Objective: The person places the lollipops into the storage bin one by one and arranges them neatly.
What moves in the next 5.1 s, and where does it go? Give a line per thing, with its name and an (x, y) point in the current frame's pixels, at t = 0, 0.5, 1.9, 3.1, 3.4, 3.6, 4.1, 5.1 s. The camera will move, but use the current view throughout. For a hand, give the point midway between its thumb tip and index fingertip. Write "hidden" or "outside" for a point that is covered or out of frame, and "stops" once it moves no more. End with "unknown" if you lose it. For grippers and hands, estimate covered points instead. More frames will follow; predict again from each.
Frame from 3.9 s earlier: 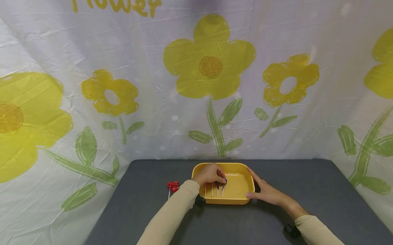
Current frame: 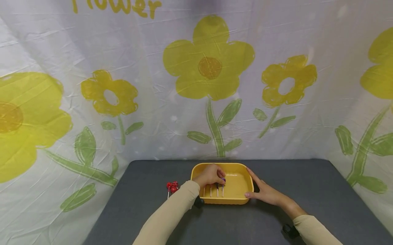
left hand: (221, 180) (220, 179) (221, 180) (195, 164) (182, 165) (174, 169) (165, 179) (166, 183)

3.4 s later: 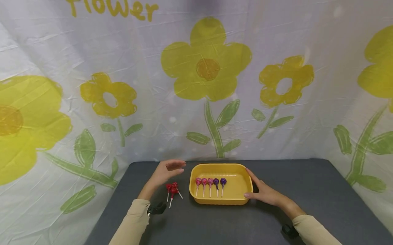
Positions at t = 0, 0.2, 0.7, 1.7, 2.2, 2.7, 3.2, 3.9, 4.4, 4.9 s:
red lollipop: (169, 189) (169, 189) (169, 189) (169, 188) (169, 188) (169, 188) (168, 184) (189, 163) (207, 162) (220, 165)
left hand: (181, 166) (174, 170) (165, 180) (166, 184) (166, 185) (166, 185) (165, 180) (186, 161) (205, 158) (218, 162)

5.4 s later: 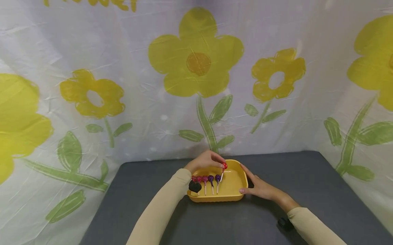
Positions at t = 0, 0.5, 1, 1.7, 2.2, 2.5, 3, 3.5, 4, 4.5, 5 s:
red lollipop: (224, 168) (225, 173) (226, 175) (226, 178) (225, 179) stops
left hand: (221, 165) (223, 169) (223, 171) (223, 174) (222, 175) (222, 176) (221, 176) stops

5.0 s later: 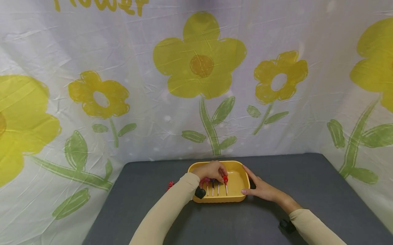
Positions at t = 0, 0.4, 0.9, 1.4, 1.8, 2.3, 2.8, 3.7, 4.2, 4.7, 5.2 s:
red lollipop: (171, 183) (171, 183) (171, 183) (171, 183) (171, 183) (171, 183) (171, 183) (172, 187) (173, 185) (172, 179) (175, 171)
left hand: (222, 179) (221, 178) (219, 166) (195, 157) (178, 166) (169, 175) (170, 181) (171, 182) (171, 182) (170, 176) (174, 167)

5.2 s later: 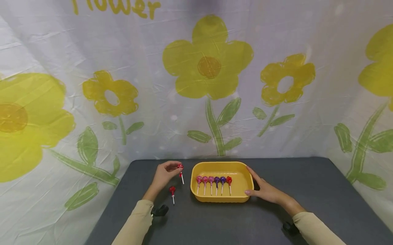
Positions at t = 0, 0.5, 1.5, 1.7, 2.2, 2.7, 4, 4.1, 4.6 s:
red lollipop: (181, 169) (190, 163) (212, 160) (217, 162) (227, 168) (231, 171) (236, 175) (237, 177) (236, 179)
left hand: (179, 166) (188, 159) (212, 158) (216, 160) (225, 166) (229, 168) (233, 171) (235, 173) (234, 175)

